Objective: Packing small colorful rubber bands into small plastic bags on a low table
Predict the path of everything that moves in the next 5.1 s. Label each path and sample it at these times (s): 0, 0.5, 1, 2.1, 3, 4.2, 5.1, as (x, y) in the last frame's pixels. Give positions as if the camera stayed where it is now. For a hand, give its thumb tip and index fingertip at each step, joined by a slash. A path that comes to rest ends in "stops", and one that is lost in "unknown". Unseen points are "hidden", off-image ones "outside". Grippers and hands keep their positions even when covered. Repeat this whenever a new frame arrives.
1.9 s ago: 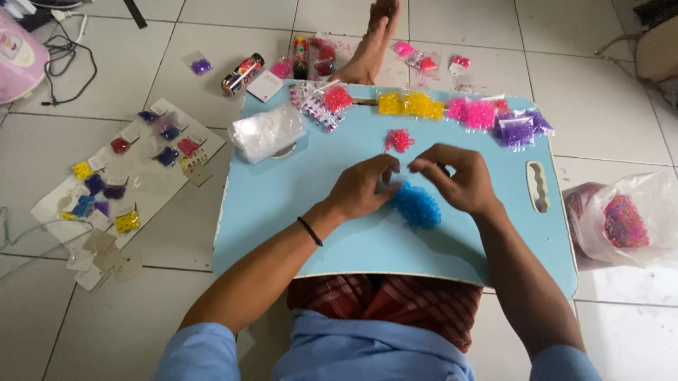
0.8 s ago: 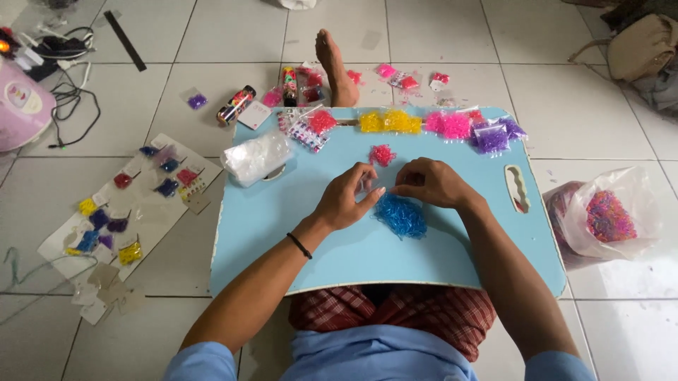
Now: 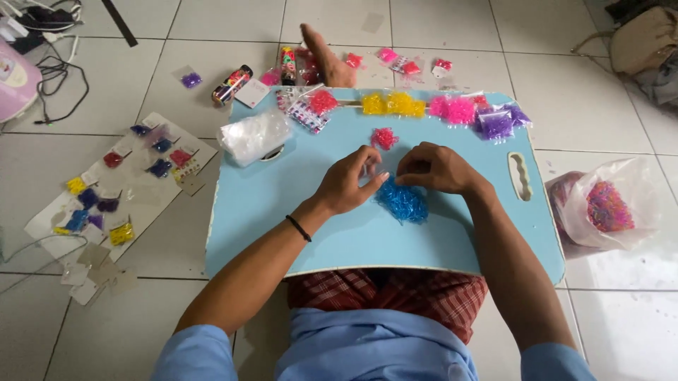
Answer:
right hand: (400, 179)/(402, 174) (401, 180)/(402, 175) (399, 185)/(402, 176) (410, 167)/(406, 164) (405, 169)/(404, 162) (405, 178)/(403, 171) (404, 174)/(403, 169)

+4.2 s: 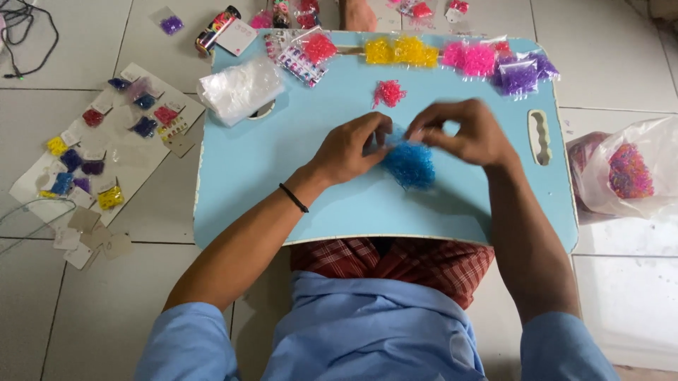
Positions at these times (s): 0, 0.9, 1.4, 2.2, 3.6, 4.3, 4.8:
pinch of blue rubber bands: (398, 137) (400, 135) (396, 133) (392, 132) (387, 140) (384, 145) (376, 144)
right hand: (414, 139)/(412, 132) (412, 136)/(412, 130) (412, 137)/(404, 128) (411, 133)/(404, 129) (396, 137)/(391, 130) (393, 146)/(388, 142) (395, 146)/(391, 140)

